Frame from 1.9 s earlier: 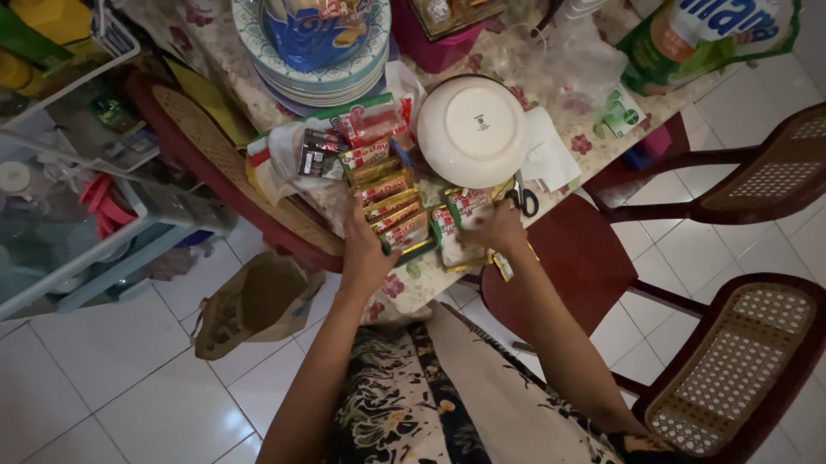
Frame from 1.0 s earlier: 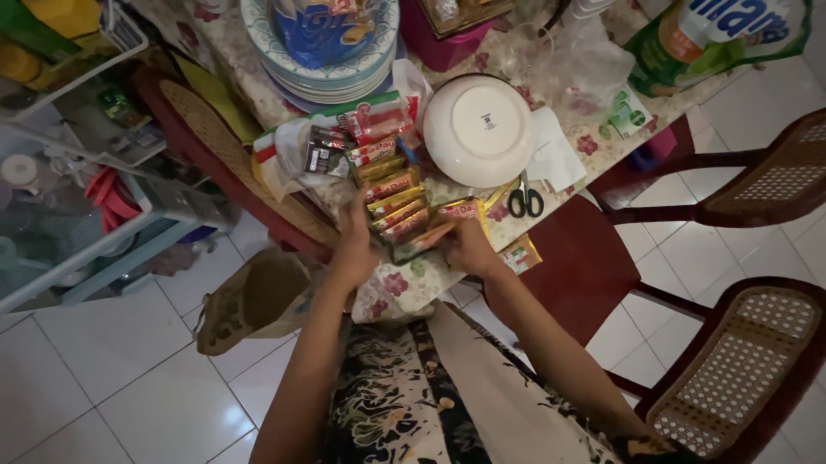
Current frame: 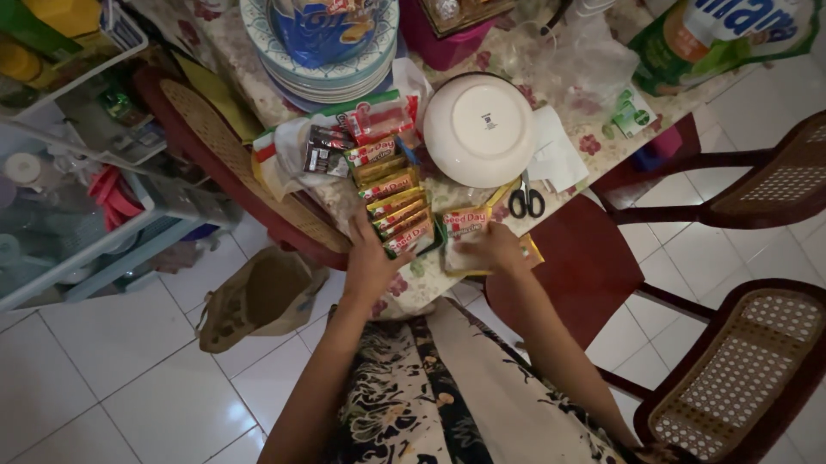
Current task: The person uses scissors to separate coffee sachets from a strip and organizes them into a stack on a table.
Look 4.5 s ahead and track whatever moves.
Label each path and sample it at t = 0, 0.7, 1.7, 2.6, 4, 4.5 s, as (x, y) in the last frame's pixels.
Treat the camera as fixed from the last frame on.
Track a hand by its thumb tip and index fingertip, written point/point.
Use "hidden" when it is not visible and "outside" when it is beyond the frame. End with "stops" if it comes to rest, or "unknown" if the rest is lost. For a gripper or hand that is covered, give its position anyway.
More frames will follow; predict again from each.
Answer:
small stack of Good Day coffee sachets: (469, 238) (442, 247) (422, 253) (424, 246) stops
bunch of small yellow sachets: (382, 169) (382, 169) (382, 169) (379, 173) (329, 113) (323, 118)
left hand: (413, 254)/(362, 201) (392, 259)/(376, 218) (377, 172)/(352, 153) (388, 191)/(375, 165) (306, 132)/(306, 123) (334, 143)/(331, 119)
right hand: (456, 247)/(475, 234) (430, 249)/(430, 240) (433, 255)/(419, 237) (429, 260)/(421, 242) (432, 258)/(418, 239) (437, 261)/(418, 240)

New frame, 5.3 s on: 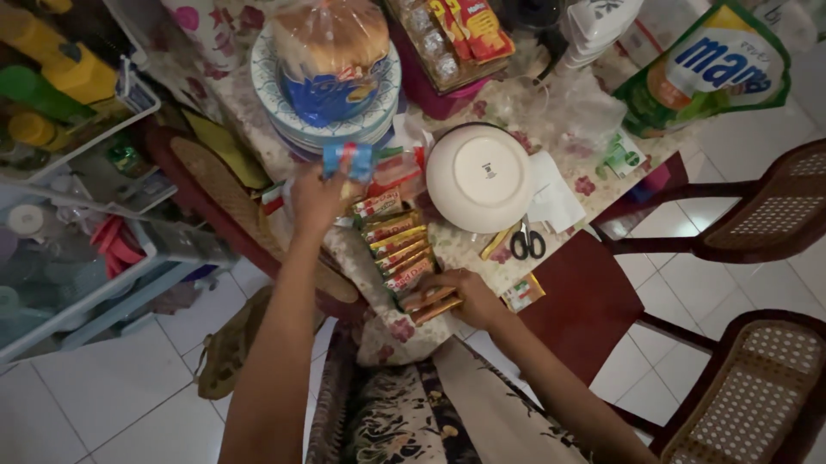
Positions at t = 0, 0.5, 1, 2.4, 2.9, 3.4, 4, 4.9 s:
small stack of Good Day coffee sachets: (434, 304) (432, 310) (433, 312) (428, 308) (425, 307) (422, 304) (419, 292) (409, 276)
small blue sachet: (347, 161) (362, 182) (362, 182) (362, 182) hidden hidden hidden hidden
ABC coffee sachet: hidden hidden (409, 249) (313, 145) (357, 172) (362, 179) stops
left hand: (348, 170)/(341, 180) (378, 231)/(376, 222) (386, 262)/(387, 255) (301, 173)/(298, 177) (358, 209)/(349, 191) (369, 205)/(369, 210) (379, 205)/(370, 202) (411, 292)/(356, 256)
right hand: (443, 305)/(424, 287) (441, 310)/(424, 292) (445, 313)/(429, 289) (446, 310)/(432, 287) (445, 310)/(433, 289) (438, 303)/(426, 286) (437, 291)/(427, 272) (425, 289)/(436, 250)

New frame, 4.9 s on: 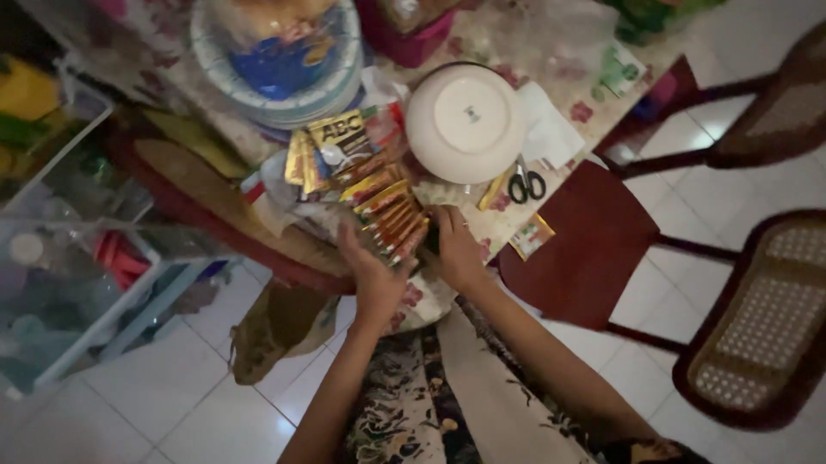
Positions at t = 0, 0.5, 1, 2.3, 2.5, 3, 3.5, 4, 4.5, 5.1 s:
small stack of Good Day coffee sachets: (405, 238) (297, 305) (297, 305) hidden hidden hidden hidden hidden hidden hidden
Good Day coffee sachet: (530, 236) (530, 236) (474, 271) (399, 244) (392, 252) (405, 274) (403, 271) (376, 250) stops
left hand: (410, 255)/(348, 223) (436, 309)/(426, 271) (407, 298)/(409, 277) (403, 251)/(388, 235) (394, 248)/(382, 237) (388, 256)/(377, 249) (393, 252)/(384, 246) (337, 193)/(326, 176) (338, 186)/(337, 181) (351, 203)/(344, 190)
right hand: (425, 251)/(431, 209) (472, 265)/(475, 251) (440, 294)/(442, 283) (416, 243)/(411, 219) (426, 245)/(422, 221) (441, 241)/(433, 229) (424, 257)/(440, 218) (398, 179)/(390, 153) (393, 145)/(381, 168) (349, 153)/(353, 111)

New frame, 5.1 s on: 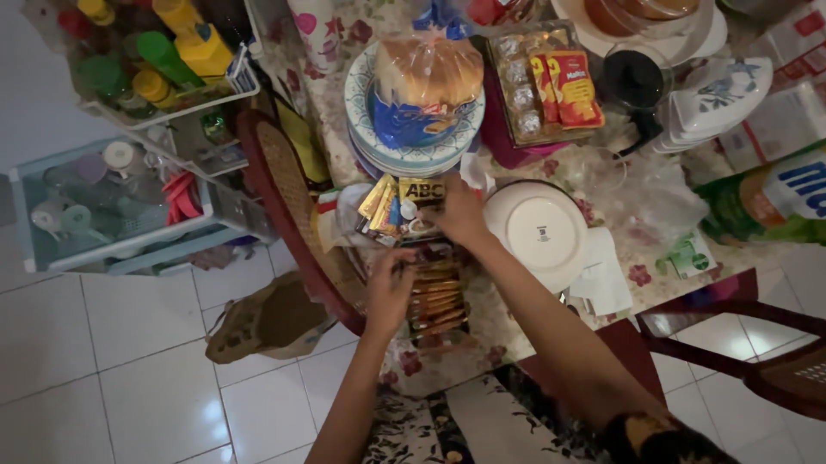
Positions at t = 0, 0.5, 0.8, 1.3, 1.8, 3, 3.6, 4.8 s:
small blue sachet: (394, 210) (394, 210) (394, 210) (394, 210) (410, 216) (453, 202) (487, 305) (467, 356)
ABC coffee sachet: (422, 206) (432, 213) (437, 217) (425, 257) (431, 250) stops
left hand: (412, 266)/(410, 251) (409, 266)/(396, 237) (411, 268)/(398, 237) (410, 268)/(407, 243) (411, 246)/(413, 246) (424, 266)/(409, 233) (443, 332)/(456, 273) (439, 336)/(447, 290)
right hand: (423, 215)/(442, 182) (437, 208)/(449, 191) (452, 210)/(458, 196) (445, 255)/(420, 245) (443, 225)/(425, 216) (455, 189)/(448, 186) (489, 289)/(499, 274) (477, 348)/(473, 331)

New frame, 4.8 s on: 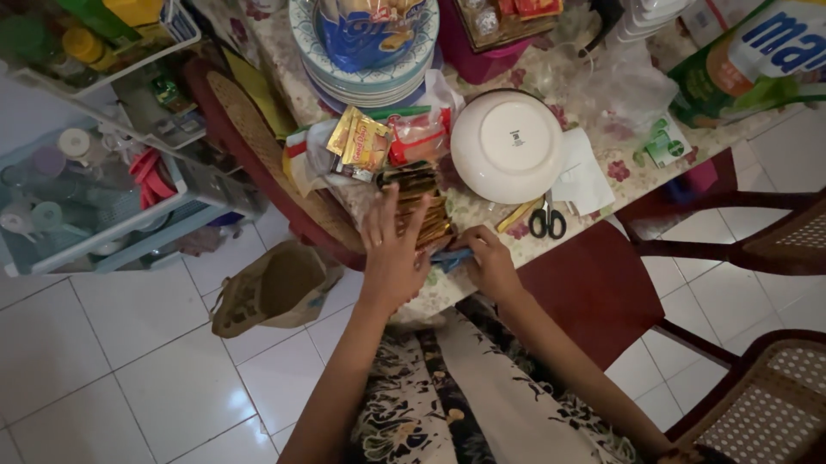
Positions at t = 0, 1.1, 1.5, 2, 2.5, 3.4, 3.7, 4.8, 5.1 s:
bunch of small yellow sachets: (359, 139) (359, 139) (359, 139) (359, 139) (363, 129) (399, 131) (437, 161) (438, 243) (429, 248)
small blue sachet: (452, 258) (446, 262) (440, 267) (430, 258) (440, 251) stops
left hand: (424, 252)/(424, 201) (426, 264)/(420, 269) (424, 269)/(420, 260) (395, 233)/(365, 209) (369, 157)/(350, 137) (389, 145)/(370, 145) (406, 187)/(376, 174) (425, 275)/(386, 219) (427, 262)/(382, 223)
right hand: (465, 262)/(458, 244) (458, 260)/(449, 251) (456, 260)/(440, 248) (445, 259)/(441, 249) (463, 235)/(461, 209) (410, 144)/(417, 104) (453, 172)/(454, 143) (454, 250)/(449, 228) (448, 251)/(438, 236)

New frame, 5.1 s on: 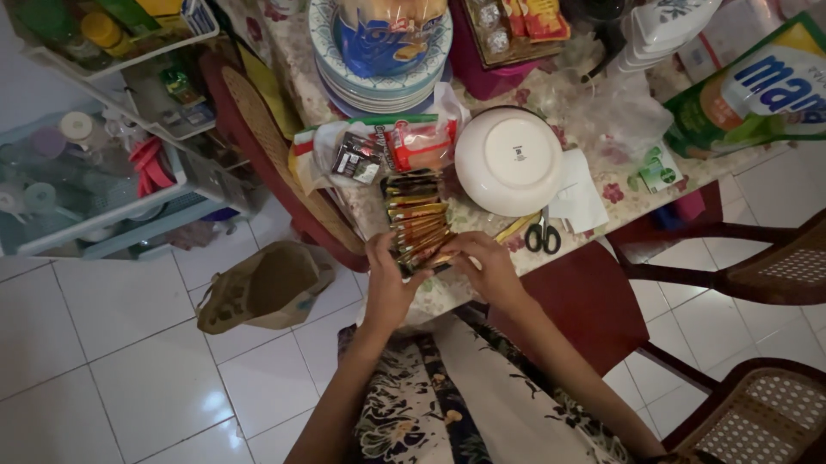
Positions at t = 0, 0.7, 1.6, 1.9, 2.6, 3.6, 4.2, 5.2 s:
bunch of black sachets: (357, 159) (357, 159) (372, 134) (433, 134) (450, 144) (414, 169) (410, 173) (411, 190)
left hand: (433, 272)/(392, 231) (379, 244)/(365, 208) (379, 153)/(355, 131) (433, 156)/(411, 129) (399, 196)/(382, 196) (396, 204)/(397, 168) (405, 182)/(391, 183) (395, 250)/(392, 231)
right hand: (455, 262)/(446, 247) (454, 248)/(458, 234) (472, 198)/(472, 185) (440, 171)/(454, 108) (455, 168)/(461, 142) (428, 200)/(409, 174) (418, 182)/(412, 164) (449, 238)/(452, 230)

